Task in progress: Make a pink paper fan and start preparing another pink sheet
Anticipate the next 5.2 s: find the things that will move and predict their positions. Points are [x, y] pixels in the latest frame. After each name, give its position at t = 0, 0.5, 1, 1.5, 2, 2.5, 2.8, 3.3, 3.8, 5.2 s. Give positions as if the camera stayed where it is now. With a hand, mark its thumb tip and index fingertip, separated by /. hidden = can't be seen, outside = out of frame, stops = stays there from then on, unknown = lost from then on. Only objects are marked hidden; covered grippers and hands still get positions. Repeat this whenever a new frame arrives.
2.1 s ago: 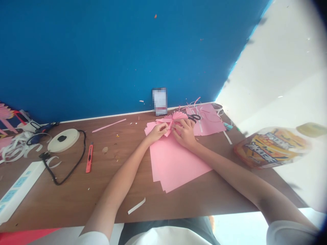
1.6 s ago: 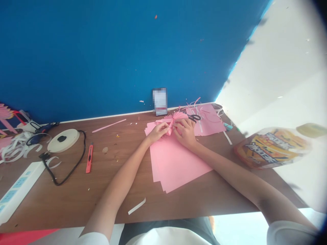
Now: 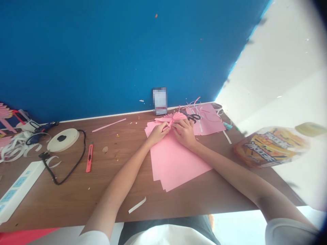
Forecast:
left hand: [171, 128]/[169, 130] [171, 129]/[170, 130] [169, 130]/[169, 130] [168, 131]/[166, 132] [170, 131]/[167, 132] [164, 125]/[166, 119] [164, 125]/[164, 123] [162, 124]/[161, 125] [162, 126]/[162, 124] [169, 132]/[171, 131]
right hand: [175, 128]/[172, 127] [175, 129]/[170, 128] [174, 130]/[170, 127] [174, 130]/[172, 130] [174, 130]/[173, 130] [178, 129]/[176, 130] [180, 128]/[177, 131] [179, 128]/[177, 129] [179, 128]/[177, 126] [173, 136]/[171, 128]

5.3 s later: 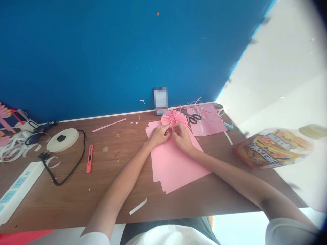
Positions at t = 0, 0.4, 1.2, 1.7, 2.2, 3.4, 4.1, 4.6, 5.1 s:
pink pleated paper fan: [174, 118] [179, 115] [178, 112] [174, 113] [172, 114] [165, 118] [160, 118] [165, 119] [165, 119]
left hand: [169, 133]/[171, 131] [168, 129]/[171, 128] [169, 127]/[169, 124] [170, 124]/[169, 121] [170, 124]/[168, 120] [166, 123]/[162, 120] [163, 123]/[160, 119] [167, 127]/[165, 119] [167, 127]/[165, 120]
right hand: [175, 134]/[172, 129] [172, 130]/[168, 132] [174, 127]/[175, 123] [171, 129]/[174, 132] [172, 130]/[168, 131] [173, 132]/[169, 121] [173, 129]/[171, 125] stops

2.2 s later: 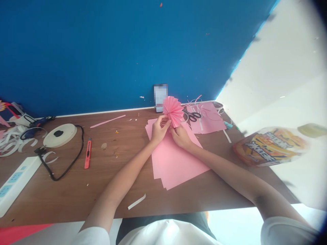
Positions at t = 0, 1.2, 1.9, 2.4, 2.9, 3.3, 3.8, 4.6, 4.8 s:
pink pleated paper fan: [173, 111] [166, 115] [161, 115] [165, 117] [166, 117] [159, 115] [162, 115] [174, 109] [173, 109]
left hand: [171, 122]/[169, 118] [166, 120]/[162, 118] [164, 120]/[161, 116] [167, 125]/[166, 117] [167, 124]/[165, 117] [161, 119]/[158, 115] [165, 121]/[162, 116] [170, 121]/[170, 121] [172, 122]/[173, 126]
right hand: [172, 127]/[168, 129] [173, 130]/[169, 118] [173, 127]/[172, 122] [173, 127]/[171, 124] [173, 127]/[171, 123] [174, 126]/[174, 125] [170, 130]/[170, 131] [176, 124]/[180, 129] [175, 124]/[179, 129]

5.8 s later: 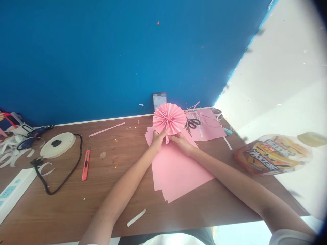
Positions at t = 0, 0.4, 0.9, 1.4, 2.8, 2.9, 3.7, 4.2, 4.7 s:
left hand: [169, 130]/[166, 131] [168, 129]/[165, 133] [167, 127]/[166, 131] [167, 127]/[166, 131] [171, 130]/[170, 127] [171, 130]/[171, 126] [176, 132]/[177, 135] [177, 135]/[176, 126] [177, 135]/[177, 126]
right hand: [169, 137]/[170, 140] [180, 130]/[177, 125] [179, 126]/[182, 127] [179, 128]/[177, 124] stops

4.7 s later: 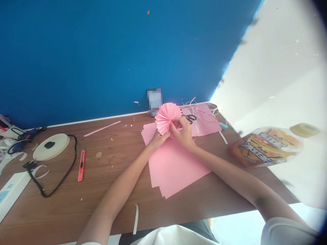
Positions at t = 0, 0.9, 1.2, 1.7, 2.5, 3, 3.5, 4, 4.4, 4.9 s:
pink pleated paper fan: [168, 118] [168, 118] [165, 119] [166, 119] [164, 126] stops
left hand: [173, 132]/[173, 122] [177, 135]/[175, 123] [174, 133]/[173, 123] [176, 137]/[174, 125] [160, 127]/[163, 124] [158, 129]/[162, 124] [159, 130]/[162, 126] [159, 128]/[161, 127] [161, 128]/[161, 123] [158, 128]/[157, 123]
right hand: [174, 124]/[173, 123] [174, 123]/[172, 124] [171, 125]/[169, 125] [174, 124]/[170, 123] [176, 126]/[172, 126] [175, 126]/[171, 124] [172, 129]/[168, 129] [170, 130]/[168, 131] [172, 130]/[170, 131] [171, 130]/[169, 127]

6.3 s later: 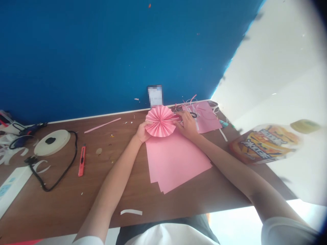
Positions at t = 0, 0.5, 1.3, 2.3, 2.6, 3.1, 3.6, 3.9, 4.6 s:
pink pleated paper fan: [160, 121] [160, 121] [156, 125] [157, 129] [156, 128] [156, 125] [155, 125] [154, 126] [155, 118]
left hand: [153, 123]/[158, 119] [151, 122]/[156, 119] [148, 125]/[154, 121] [150, 127]/[154, 122] [150, 127]/[154, 121] [149, 125]/[152, 120] [147, 122]/[152, 120] [138, 113]/[147, 112] [137, 113]/[148, 113]
right hand: [175, 122]/[175, 114] [178, 124]/[173, 117] [175, 128]/[168, 124] [174, 132]/[166, 126] [172, 136]/[164, 126] [175, 127]/[165, 121] [176, 127]/[174, 128] [174, 126]/[174, 128] [171, 127]/[170, 128]

